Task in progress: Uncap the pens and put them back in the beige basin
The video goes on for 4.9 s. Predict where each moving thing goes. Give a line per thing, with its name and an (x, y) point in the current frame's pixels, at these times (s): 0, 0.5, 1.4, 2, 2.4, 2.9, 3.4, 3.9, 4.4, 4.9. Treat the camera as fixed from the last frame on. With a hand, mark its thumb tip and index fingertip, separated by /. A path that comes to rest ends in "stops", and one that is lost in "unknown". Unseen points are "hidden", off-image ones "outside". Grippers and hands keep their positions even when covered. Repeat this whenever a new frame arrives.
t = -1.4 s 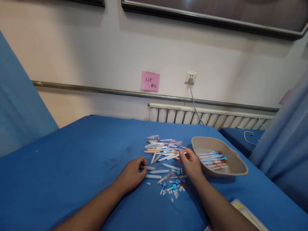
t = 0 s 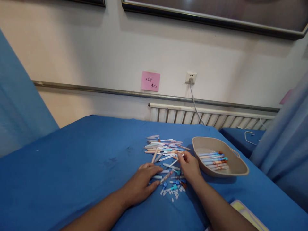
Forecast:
thin white pen refill: (175, 162) (173, 162) (170, 161) (171, 163) (169, 163) (165, 165) (164, 168) (164, 171) (167, 163) (170, 161)
pale blue pen barrel: (157, 177) (157, 177) (157, 177) (157, 177) (157, 177) (157, 177) (157, 177) (155, 176) (153, 175) (151, 168)
left hand: (159, 184)/(167, 172) (159, 183)/(166, 172) (155, 171)/(158, 163) (154, 173)/(158, 167) (154, 171)/(159, 168) (154, 169)/(158, 167) (157, 170)/(160, 172) (157, 175)/(158, 163) (151, 179)/(153, 177) (149, 163)/(150, 164)
right hand: (179, 153)/(178, 158) (175, 154)/(175, 159) (175, 154)/(175, 159) (173, 156)/(175, 160) (172, 157)/(174, 160) (168, 162)/(169, 165) (165, 169)/(167, 171) (163, 170)/(164, 173) (168, 163)/(170, 167) (171, 161)/(173, 165)

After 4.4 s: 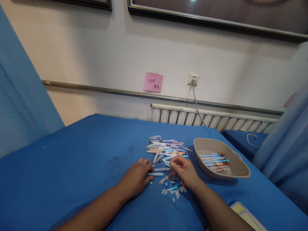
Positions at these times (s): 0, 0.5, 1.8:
pale blue pen barrel: (155, 174) (153, 167) (158, 171)
left hand: (153, 178)/(155, 176) (151, 162)/(152, 163) (159, 175)/(159, 165)
right hand: (170, 163)/(171, 166) (172, 161)/(174, 165) (169, 165)/(164, 161)

